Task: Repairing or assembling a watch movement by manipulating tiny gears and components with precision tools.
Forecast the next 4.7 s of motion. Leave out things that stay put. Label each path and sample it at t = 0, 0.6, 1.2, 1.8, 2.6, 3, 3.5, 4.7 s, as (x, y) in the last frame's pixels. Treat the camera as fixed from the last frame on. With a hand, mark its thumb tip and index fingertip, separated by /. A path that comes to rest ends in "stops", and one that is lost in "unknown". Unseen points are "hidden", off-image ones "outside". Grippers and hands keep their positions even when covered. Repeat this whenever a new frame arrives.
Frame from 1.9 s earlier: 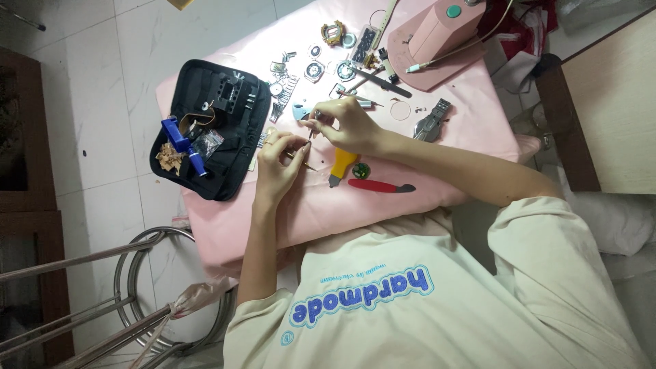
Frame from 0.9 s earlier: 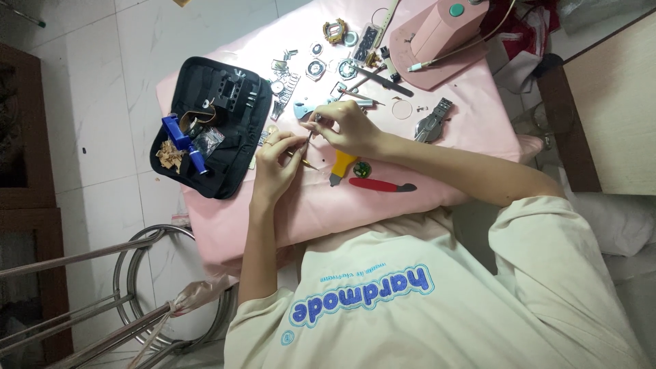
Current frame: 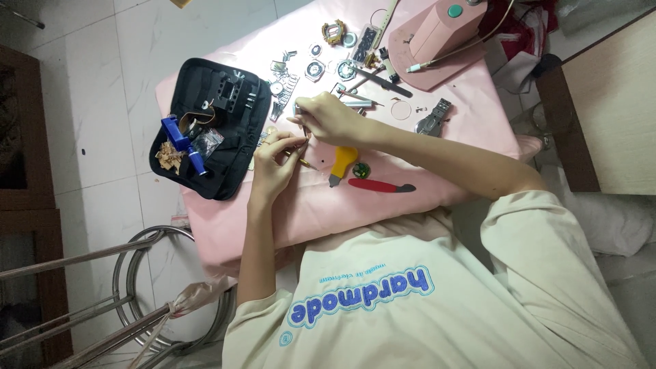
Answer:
right hand: (295, 118)/(303, 120) (299, 123)/(305, 127) (309, 122)/(307, 126) (307, 112)/(308, 120) (307, 105)/(311, 114) (300, 106)/(306, 117) (298, 104)/(307, 108) (303, 126)/(307, 129)

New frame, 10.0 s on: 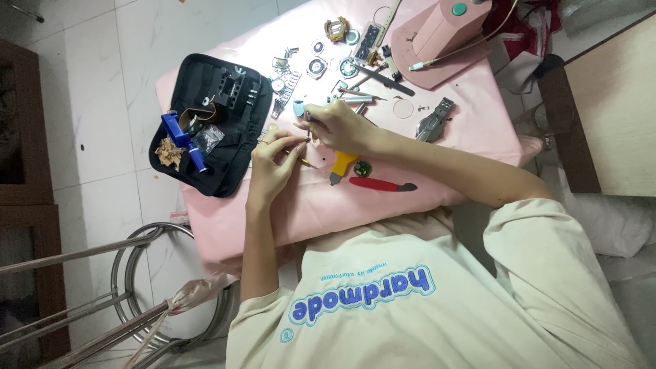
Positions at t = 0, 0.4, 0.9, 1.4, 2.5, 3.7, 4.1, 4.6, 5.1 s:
small watchmaker's hammer: (367, 117) (367, 117) hidden hidden (378, 120) (319, 118) (325, 119) (353, 113) (381, 125)
right hand: (305, 124)/(309, 129) (306, 124)/(310, 129) (305, 128)/(309, 127) (303, 130)/(310, 123) (398, 124)/(398, 120) (342, 123)/(346, 128) (345, 122)/(350, 129) (370, 120)/(373, 119) (301, 140)/(302, 129)

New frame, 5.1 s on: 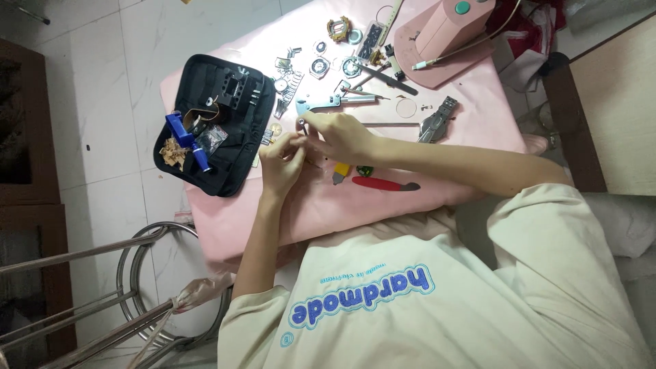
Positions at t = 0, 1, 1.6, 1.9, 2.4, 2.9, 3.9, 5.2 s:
thin metal pin punch: (303, 127) (314, 127) (317, 128) (316, 127) (314, 128) (312, 130) (308, 128) (305, 128)
small watchmaker's hammer: (384, 124) (384, 124) (384, 124) (384, 124) (384, 124) (384, 124) (384, 124) (365, 127)
left hand: (303, 143)/(304, 141) (304, 150)/(303, 140) (305, 147)/(302, 142) (306, 147)/(303, 142) (306, 146)/(304, 143) (306, 147)/(306, 145) (306, 144)/(309, 122) (308, 136)/(308, 131)
right hand: (303, 139)/(303, 129) (311, 131)/(309, 132) (313, 129)/(311, 129) (312, 126)/(311, 128) (311, 130)/(308, 131) (308, 132)/(310, 134) (302, 133)/(311, 134) (391, 140)/(391, 118)

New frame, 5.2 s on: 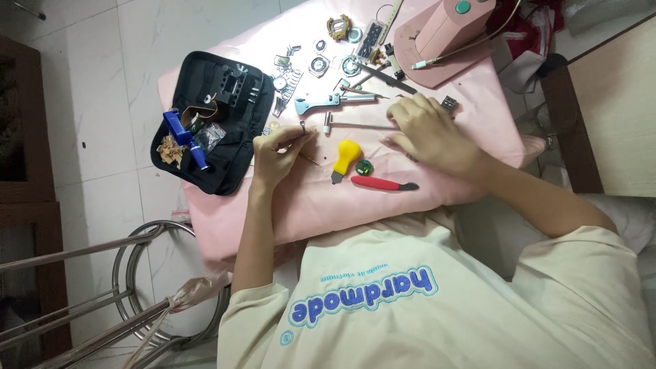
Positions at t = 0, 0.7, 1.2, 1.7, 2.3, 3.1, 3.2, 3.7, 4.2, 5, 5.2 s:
small watchmaker's hammer: (364, 126) (359, 122) (336, 114) (331, 109) (330, 111) (332, 115) (332, 115) (328, 107) (357, 123) (385, 129) (385, 129)
right hand: (390, 140)/(390, 118) (383, 125)/(387, 125) (370, 122)/(372, 130) (368, 118)/(371, 131) (367, 119)/(369, 135) (365, 123)/(366, 138) (364, 120)/(363, 136) (365, 118)/(366, 137) (379, 124)/(385, 128) (302, 129)/(305, 130) (301, 129)/(306, 130)

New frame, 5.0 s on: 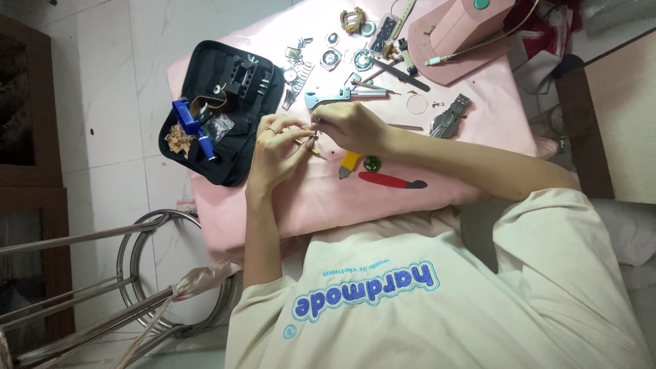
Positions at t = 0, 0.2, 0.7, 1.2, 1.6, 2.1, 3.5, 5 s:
thin metal pin punch: (316, 123) (316, 124) (318, 125) (321, 120) (322, 118) (316, 128) (313, 137) (315, 122)
right hand: (312, 124)/(316, 125) (312, 124)/(316, 125) (317, 120)/(316, 123) (323, 102)/(321, 109) (322, 99)/(320, 111) (317, 122)/(318, 125) (316, 143)/(313, 138) (314, 114)/(315, 121)

